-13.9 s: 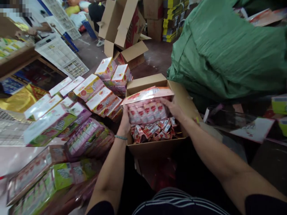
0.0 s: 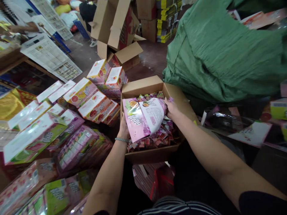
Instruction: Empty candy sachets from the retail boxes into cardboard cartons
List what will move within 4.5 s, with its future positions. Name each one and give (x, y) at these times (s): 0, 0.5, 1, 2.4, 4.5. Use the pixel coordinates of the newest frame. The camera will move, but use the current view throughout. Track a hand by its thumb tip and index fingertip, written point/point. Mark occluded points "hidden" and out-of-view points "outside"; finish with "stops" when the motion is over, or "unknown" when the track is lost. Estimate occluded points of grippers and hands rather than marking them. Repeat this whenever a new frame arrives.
purple passion fruit candy box: (143, 118) (142, 106) (145, 102) (173, 85) hidden
left hand: (127, 111)/(134, 109) (126, 109)/(132, 103) (106, 105)/(125, 100) unknown

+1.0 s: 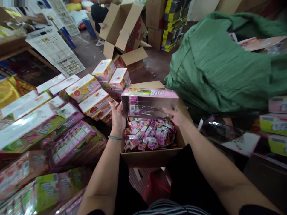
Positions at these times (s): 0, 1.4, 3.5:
purple passion fruit candy box: (149, 103) (179, 89) hidden
right hand: (162, 110)/(162, 101) (198, 107)/(219, 91) (104, 121)/(107, 117)

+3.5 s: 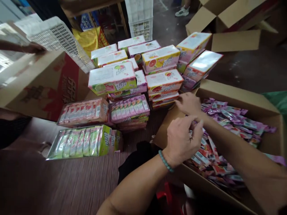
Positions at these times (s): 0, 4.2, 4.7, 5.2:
purple passion fruit candy box: (129, 109) (238, 115) (230, 114) (240, 123)
right hand: (171, 101)/(172, 99) (270, 123)/(273, 128) outside/(277, 135) outside/(281, 130)

